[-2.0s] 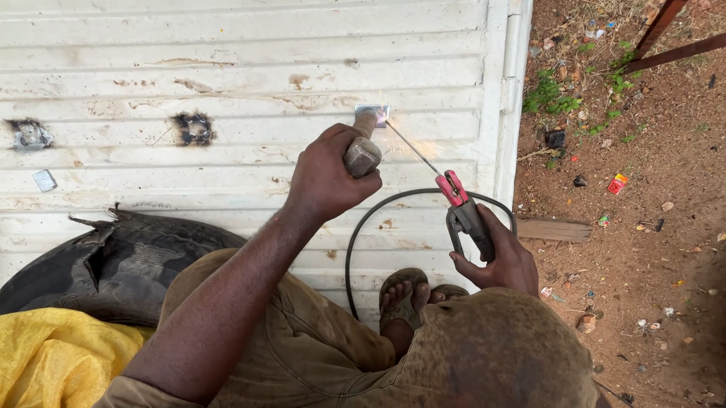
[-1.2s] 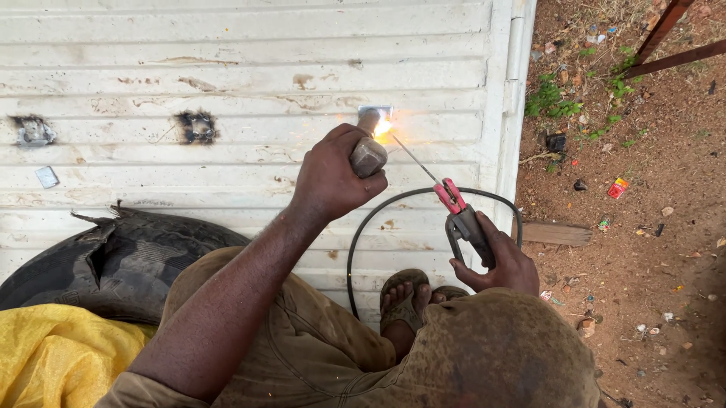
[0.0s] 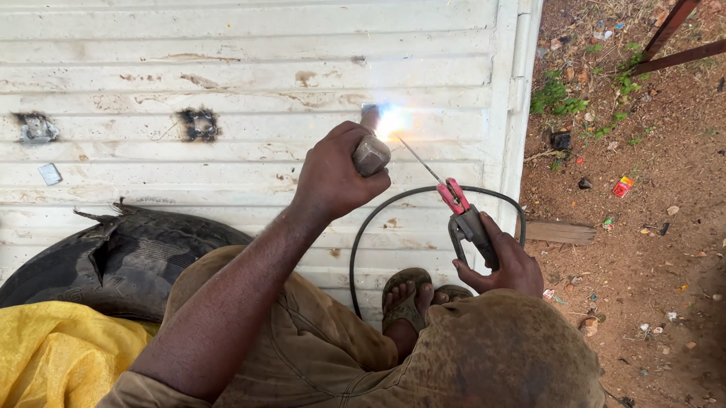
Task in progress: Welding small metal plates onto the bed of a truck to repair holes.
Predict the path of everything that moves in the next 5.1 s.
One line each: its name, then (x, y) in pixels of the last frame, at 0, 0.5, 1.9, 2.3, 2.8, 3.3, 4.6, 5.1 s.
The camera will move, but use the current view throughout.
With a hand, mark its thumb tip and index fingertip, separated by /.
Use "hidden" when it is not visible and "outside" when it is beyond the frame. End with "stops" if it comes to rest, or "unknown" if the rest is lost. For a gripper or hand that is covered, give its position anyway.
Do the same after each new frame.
hammer with steel head: (370, 148) (370, 149) (371, 149) (370, 150) (368, 148) (364, 139) (388, 151) (387, 144)
red and black welding electrode holder with rod: (466, 222) (470, 222) (467, 220) (483, 222) (496, 235) (506, 241) (498, 235) (474, 220)
left hand: (383, 176)/(375, 154) (382, 174)/(372, 150) (383, 175)/(373, 149) (379, 173)/(371, 148) (378, 172)/(368, 147) (374, 165)/(358, 148) (396, 175)/(386, 156) (399, 167)/(382, 151)
right hand: (454, 263)/(485, 211) (453, 265)/(483, 213) (455, 264)/(482, 211) (465, 263)/(500, 215) (475, 277)/(514, 227) (484, 281)/(525, 235) (476, 275)/(517, 230) (458, 263)/(494, 211)

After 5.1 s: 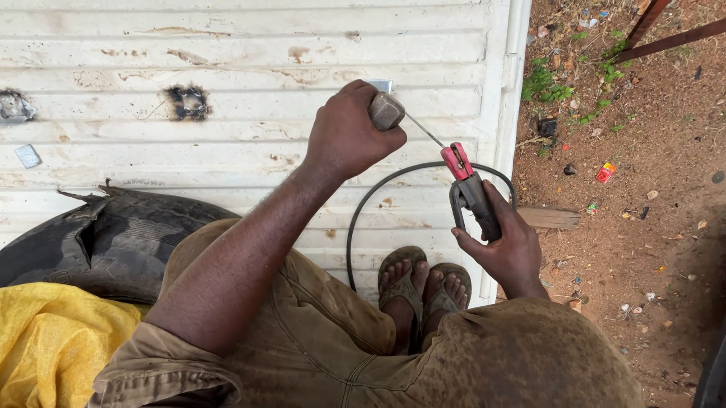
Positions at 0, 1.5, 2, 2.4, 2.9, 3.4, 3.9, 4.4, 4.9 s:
hammer with steel head: (385, 110) (385, 108) (386, 109) (387, 111) (387, 109) (369, 106) (344, 73) (348, 81) (358, 88)
red and black welding electrode holder with rod: (470, 189) (460, 187) (458, 186) (473, 186) (466, 189) (482, 198) stops
left hand: (396, 133)/(379, 117) (398, 132)/(381, 116) (397, 132)/(381, 116) (397, 133)/(381, 118) (397, 134)/(380, 118) (379, 132)/(363, 116) (355, 99)/(343, 76) (362, 106)/(349, 83) (371, 113)/(359, 86)
right hand: (455, 233)/(489, 180) (446, 230)/(479, 178) (445, 229)/(477, 177) (452, 230)/(487, 178) (451, 231)/(484, 180) (461, 241)/(499, 191) (461, 238)/(498, 189) (464, 237)/(501, 190) (464, 242)/(499, 194)

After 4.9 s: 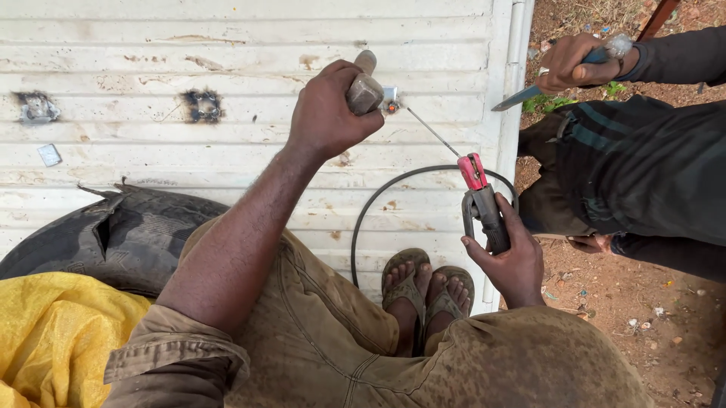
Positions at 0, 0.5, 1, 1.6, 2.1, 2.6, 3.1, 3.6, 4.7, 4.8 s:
hammer with steel head: (364, 90) (355, 100) (362, 103) (376, 100) stops
red and black welding electrode holder with rod: (482, 202) (467, 199) (450, 194) (435, 180) (432, 184) (433, 180) (434, 180) (435, 184) stops
left hand: (376, 113)/(365, 88) (363, 123)/(353, 102) (369, 125)/(358, 106) (383, 123)/(370, 105) stops
right hand: (464, 241)/(499, 194) (453, 240)/(484, 191) (438, 234)/(466, 181) (429, 222)/(450, 165) (427, 227)/(447, 169) (428, 223)/(448, 167) (428, 222)/(450, 168) (428, 226)/(450, 172) (425, 230)/(443, 175) (426, 230)/(445, 175)

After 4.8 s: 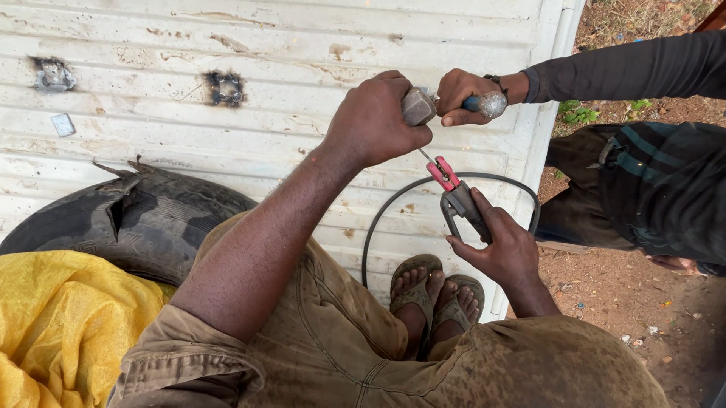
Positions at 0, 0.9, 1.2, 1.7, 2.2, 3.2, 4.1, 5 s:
hammer with steel head: (417, 107) (418, 106) (416, 107) (417, 108) (413, 105) (376, 118) (417, 118) (352, 90)
red and black welding electrode holder with rod: (458, 198) (461, 191) (462, 202) (471, 200) (471, 200) (508, 251) (520, 247) (474, 196)
left hand: (418, 135)/(405, 113) (419, 134)/(406, 113) (418, 135)/(405, 115) (419, 134)/(407, 110) (416, 131)/(403, 108) (405, 122)/(383, 109) (433, 130)/(416, 114) (375, 86)/(362, 81)
right hand: (448, 241)/(474, 188) (451, 233)/(479, 181) (451, 243)/(478, 189) (456, 241)/(490, 191) (456, 240)/(490, 189) (484, 288)/(525, 245) (499, 281)/(541, 240) (458, 239)/(492, 187)

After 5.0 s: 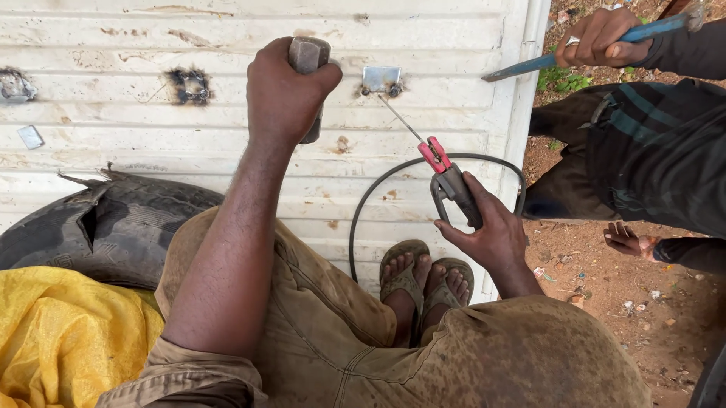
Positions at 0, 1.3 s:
left hand: (332, 75)/(318, 71) (330, 65)/(316, 54)

